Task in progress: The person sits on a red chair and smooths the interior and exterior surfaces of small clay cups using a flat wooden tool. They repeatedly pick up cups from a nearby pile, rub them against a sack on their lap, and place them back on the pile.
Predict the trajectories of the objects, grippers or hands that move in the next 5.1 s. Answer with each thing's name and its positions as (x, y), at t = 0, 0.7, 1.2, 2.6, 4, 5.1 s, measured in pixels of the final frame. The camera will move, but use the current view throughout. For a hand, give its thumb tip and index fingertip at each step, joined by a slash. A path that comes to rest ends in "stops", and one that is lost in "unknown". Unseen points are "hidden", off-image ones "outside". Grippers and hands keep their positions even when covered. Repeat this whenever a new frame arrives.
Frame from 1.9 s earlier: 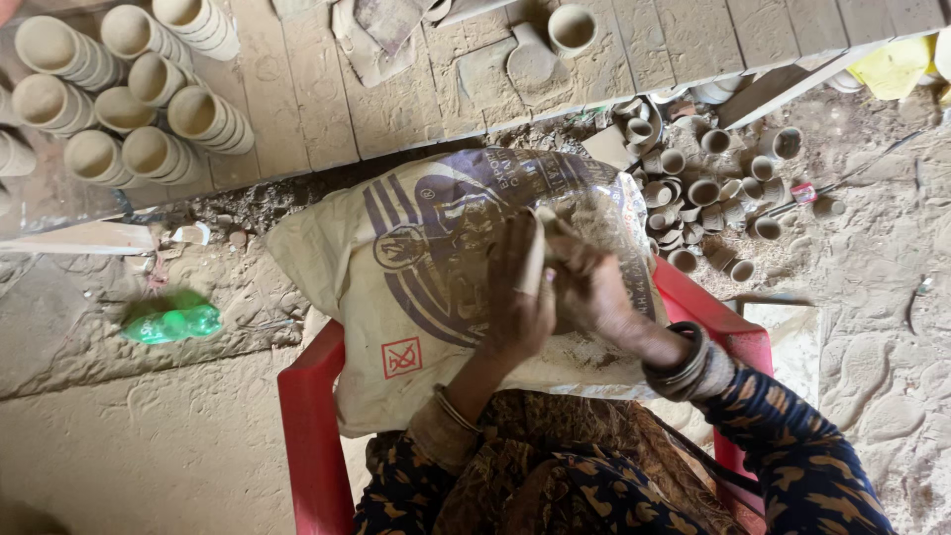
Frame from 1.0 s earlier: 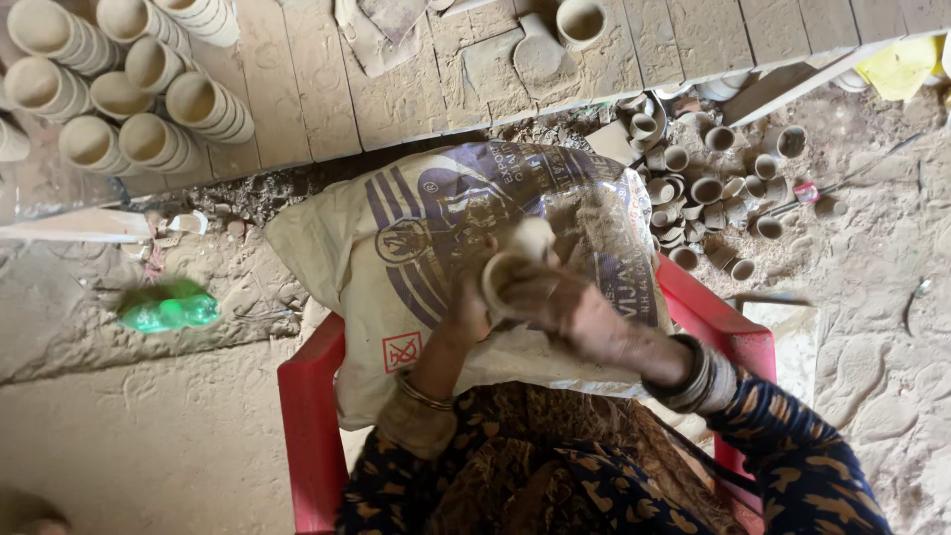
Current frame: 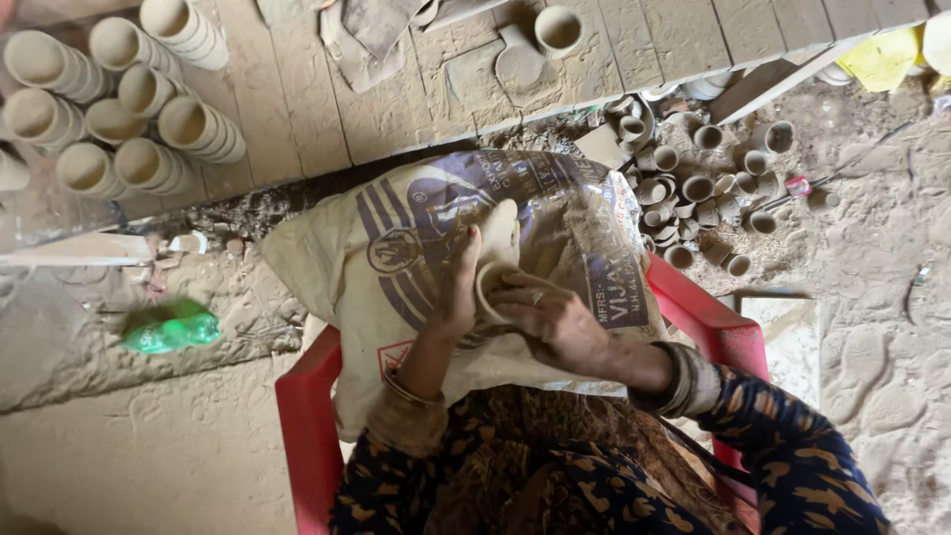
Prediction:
small clay cup: (499, 291) (547, 253) (538, 259) (512, 263) (516, 266) (479, 282)
flat beige smoothing tool: (499, 235) (523, 271) (505, 260) (463, 216) (465, 229) (512, 220)
left hand: (476, 232)/(511, 222) (535, 276)/(511, 234) (513, 270)/(513, 234) (459, 219)/(464, 180) (433, 220)/(451, 185) (460, 232)/(509, 221)
right hand: (519, 301)/(504, 304) (531, 277)/(522, 264) (552, 282)/(515, 275) (534, 291)/(523, 271) (547, 265)/(529, 249) (523, 294)/(510, 282)

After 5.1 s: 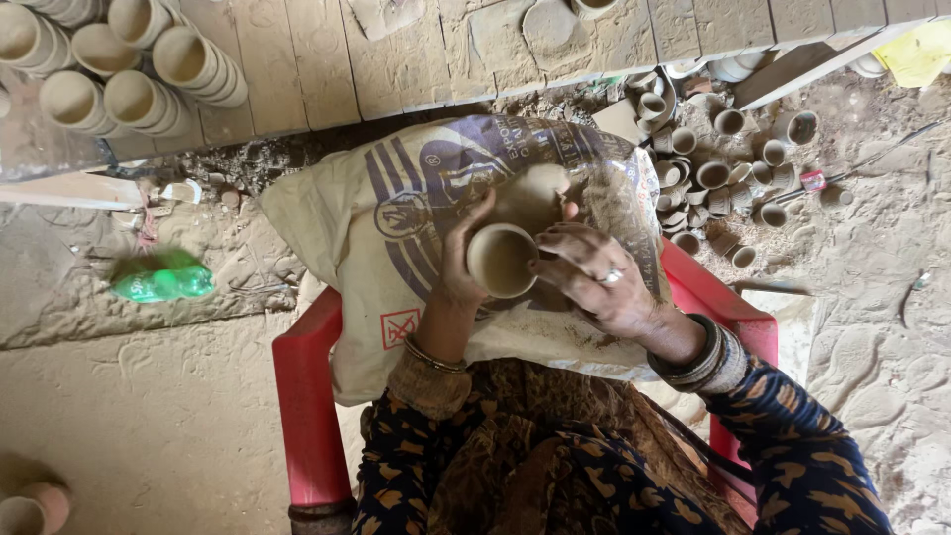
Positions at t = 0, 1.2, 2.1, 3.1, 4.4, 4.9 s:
small clay cup: (502, 260) (64, 92) (16, 159) (50, 125) stops
flat beige smoothing tool: (535, 196) hidden hidden (405, 218) (382, 215) (491, 226)
left hand: (479, 204)/(531, 197) (415, 233)/(392, 200) (439, 250)/(434, 241) (415, 230)/(409, 200) (394, 233)/(387, 179) (576, 306)/(591, 247)
right hand: (540, 275)/(531, 262) (148, 120)/(120, 94) (86, 178)/(56, 152) outside (579, 129)/(503, 169) (588, 226)/(555, 248)

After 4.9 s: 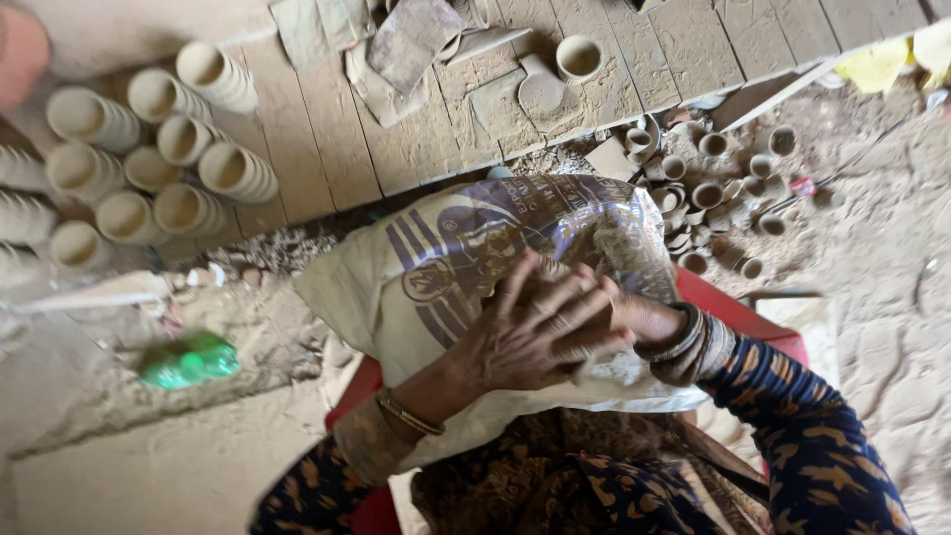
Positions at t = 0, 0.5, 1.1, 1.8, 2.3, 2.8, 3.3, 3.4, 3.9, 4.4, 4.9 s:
flat beige smoothing tool: (501, 284) (588, 283) (606, 307) (630, 339) (657, 349) (565, 251) (569, 255) (534, 266) (522, 244) (543, 272) (533, 246)
small ribbed clay cup: hidden hidden hidden hidden hidden (582, 304) (572, 303) (575, 283) (605, 274) (574, 245) (573, 253)
left hand: (589, 354)/(594, 302) (574, 243)/(593, 225) (575, 255)/(583, 231) (591, 241)/(585, 220) (653, 315)/(655, 273) (565, 234)/(565, 219) (536, 228)/(556, 215) (518, 229)/(540, 217) (511, 245)/(528, 216) (515, 255)/(534, 218) (534, 252)/(536, 218)
right hand: (591, 272)/(563, 293) (599, 269)/(594, 260) (574, 279)/(566, 264) (599, 274)/(587, 267) (596, 267)/(578, 276) (583, 277)/(568, 263) (574, 316)/(570, 298) (598, 264)/(560, 258) (623, 234)/(582, 243) (591, 277)/(579, 220) (580, 276)/(579, 228)

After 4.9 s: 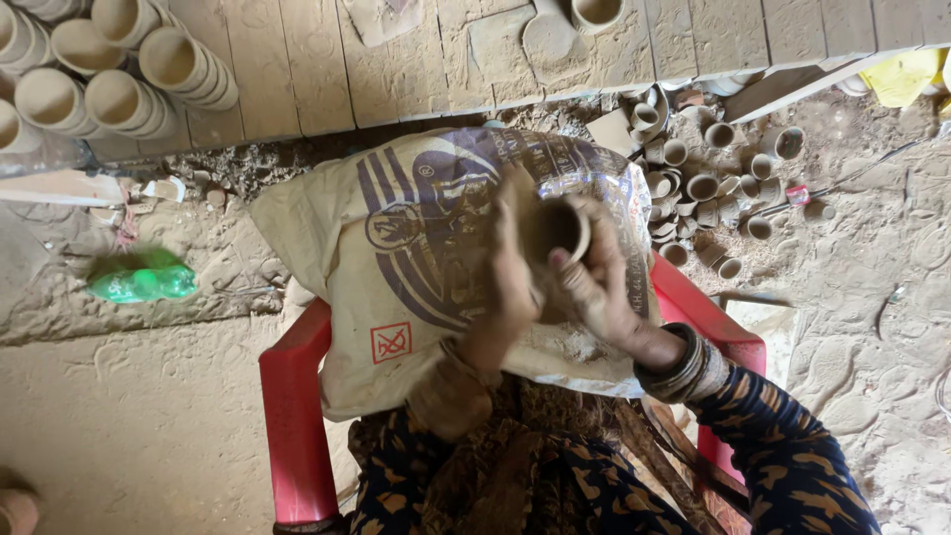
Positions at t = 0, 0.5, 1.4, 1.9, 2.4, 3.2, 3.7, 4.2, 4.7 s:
flat beige smoothing tool: (514, 215) (523, 229) (521, 221) (525, 220) (559, 236) (550, 245) (519, 202) (499, 235) (545, 253)
small ribbed clay cup: (556, 232) (563, 214) (586, 224) (562, 218) (574, 219) (569, 208) (551, 224) (541, 240) (555, 231)
left hand: (514, 223)/(522, 185) (527, 224)/(522, 183) (496, 214)/(505, 159) (515, 221)/(530, 178) (562, 242)/(553, 198) (555, 226)/(540, 191) (542, 222)/(537, 190) (473, 213)/(505, 195) (539, 239)/(520, 202)
right hand: (559, 258)/(567, 204) (554, 252)/(581, 187) (613, 201)/(564, 193) (546, 262)/(561, 216) (571, 233)/(564, 210) (564, 241)/(557, 228) (561, 261)/(548, 237) (564, 266)/(554, 247) (564, 250)/(551, 236)

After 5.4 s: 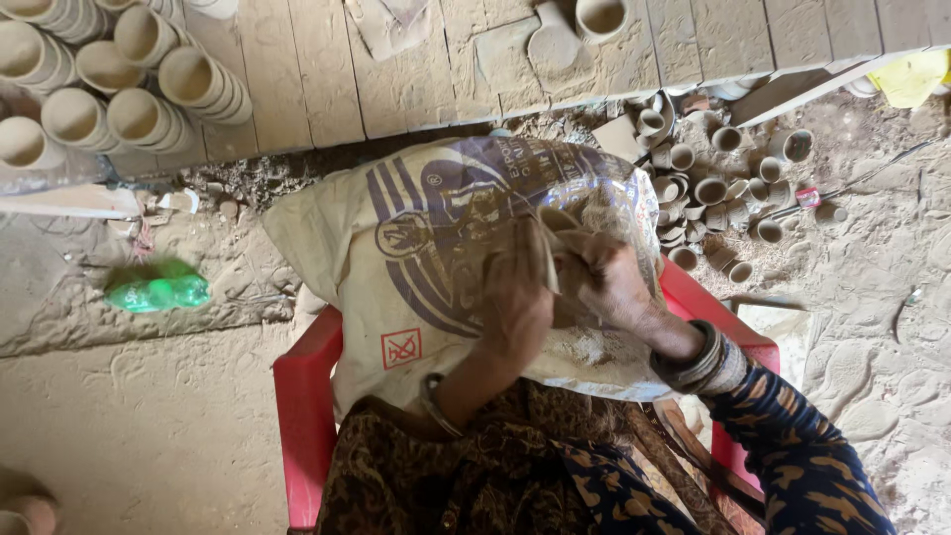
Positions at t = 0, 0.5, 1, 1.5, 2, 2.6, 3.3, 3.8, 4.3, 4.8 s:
flat beige smoothing tool: (547, 260) (528, 234) (516, 244) (533, 245) (512, 211) (543, 246) (539, 280) (533, 243) (556, 265) (537, 265)
small ribbed clay cup: (560, 229) (552, 227) (545, 242) (559, 224) (538, 256) (566, 222) (562, 247) (560, 224) (568, 232) (557, 222)
left hand: (538, 238)/(515, 201) (526, 227)/(521, 188) (536, 265)/(516, 211) (536, 238)/(519, 188) (506, 201)/(519, 174) (525, 229)/(515, 187) (540, 263)/(525, 209) (551, 255)/(534, 213) (552, 240)/(539, 200) (524, 255)/(518, 213)
right hand: (559, 249)/(546, 249) (551, 252)/(543, 248) (565, 254)/(552, 242) (549, 272)/(551, 244) (535, 272)/(522, 271) (541, 270)/(544, 255) (563, 257)/(551, 243) stops

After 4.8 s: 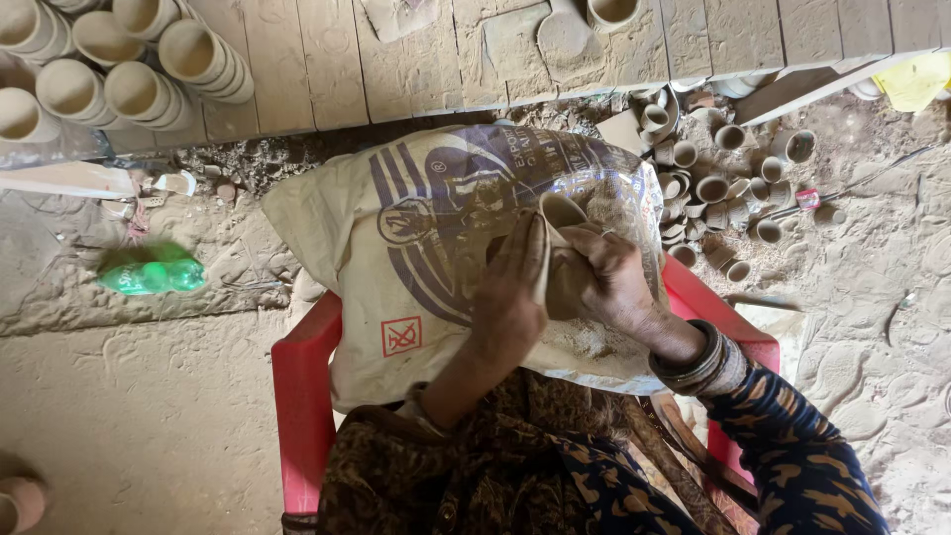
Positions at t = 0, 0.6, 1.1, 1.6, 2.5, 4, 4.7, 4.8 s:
flat beige smoothing tool: (541, 260) (526, 235) (545, 258) (511, 257) (484, 227) (593, 251) (526, 203) (594, 223)
small ribbed clay cup: (562, 218) (554, 240) (563, 230) (546, 240) (538, 245) (607, 245) (588, 239) (607, 208)
left hand: (528, 250)/(523, 207) (528, 251)/(521, 199) (524, 267)/(513, 214) (518, 268)/(522, 216) (501, 237)/(504, 190) (607, 239)/(597, 220) (588, 234)/(586, 229) (593, 253)/(597, 248)
right hand: (568, 249)/(554, 238) (556, 270)/(552, 251) (560, 254)/(554, 248) (545, 273)/(535, 260) (536, 295)/(536, 267) (628, 226)/(594, 196) (588, 209)/(570, 195) (588, 219)/(579, 204)

